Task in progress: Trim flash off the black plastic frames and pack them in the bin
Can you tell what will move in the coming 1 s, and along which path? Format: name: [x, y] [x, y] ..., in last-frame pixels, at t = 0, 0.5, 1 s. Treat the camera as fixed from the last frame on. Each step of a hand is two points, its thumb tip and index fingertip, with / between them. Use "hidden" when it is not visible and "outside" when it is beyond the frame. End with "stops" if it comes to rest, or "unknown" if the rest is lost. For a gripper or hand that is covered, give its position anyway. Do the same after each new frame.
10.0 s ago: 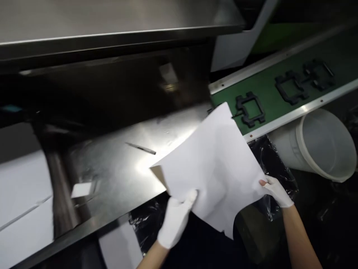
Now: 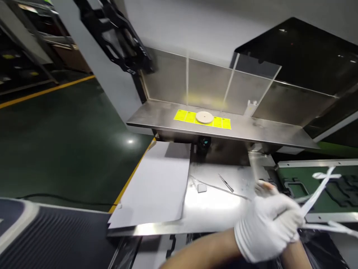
white plastic strap: [310, 203] [327, 224] outside
left hand: [307, 210]/[303, 229] [302, 180]/[296, 188] outside

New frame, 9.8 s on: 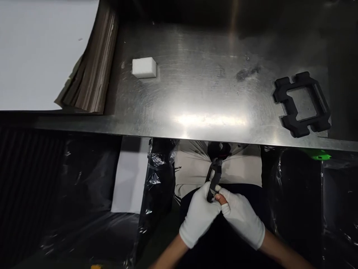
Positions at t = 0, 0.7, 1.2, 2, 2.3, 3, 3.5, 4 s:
small metal trimming knife: [218, 194] [215, 192] [231, 162] [210, 197] [210, 197] [211, 196] [237, 181] [219, 127]
black plastic frame: [214, 180] [209, 178] [202, 168] [195, 185] [194, 186] [193, 188] [171, 186] [193, 112]
left hand: [220, 198]/[220, 195] [213, 199]/[216, 192] [195, 187]/[197, 197] [211, 198]/[205, 195] [211, 198]/[204, 198] [212, 199]/[202, 203] [171, 193]/[181, 216] [193, 99]/[201, 122]
right hand: [216, 193]/[213, 201] [216, 195]/[221, 206] [219, 162]/[222, 163] [213, 200]/[219, 209] [212, 199]/[219, 207] [213, 198]/[219, 207] [240, 187]/[236, 189] [220, 130]/[218, 122]

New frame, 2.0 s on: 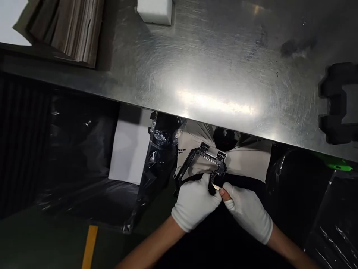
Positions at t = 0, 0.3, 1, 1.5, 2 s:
small metal trimming knife: [218, 188] [218, 188] [218, 186] [254, 180] [251, 114]
black plastic frame: [200, 170] [199, 171] [198, 173] [183, 173] [236, 85]
left hand: [216, 187]/[209, 181] [216, 186]/[208, 185] [216, 187]/[204, 188] [184, 183]/[190, 206] [236, 65]/[249, 103]
right hand: [219, 190]/[222, 198] [218, 189]/[222, 197] [219, 188]/[222, 196] [253, 185]/[245, 184] [248, 119]/[244, 108]

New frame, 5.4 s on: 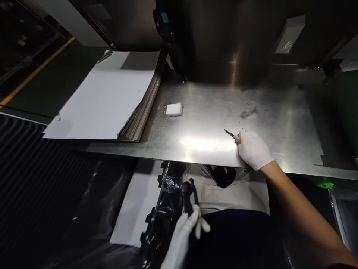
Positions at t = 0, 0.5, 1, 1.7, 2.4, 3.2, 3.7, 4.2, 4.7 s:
small metal trimming knife: [233, 135] [228, 218] [223, 219] [222, 218] [224, 216] [225, 214] [231, 226] stops
black plastic frame: [190, 199] [222, 206] [221, 206] [220, 205] [220, 206] [220, 203] [213, 210] stops
left hand: [195, 207]/[202, 219] [232, 225]/[228, 224] [228, 229]/[226, 225] [227, 226]/[226, 224] [228, 223]/[226, 224] [229, 221]/[225, 220] [228, 228]/[224, 220] [225, 224]/[222, 220] [226, 221]/[218, 223]
right hand: [239, 138]/[240, 138] [227, 220]/[230, 230] [225, 218]/[224, 224] [225, 217]/[223, 224] [225, 217]/[224, 224] [227, 214]/[227, 225] [232, 225]/[236, 241] stops

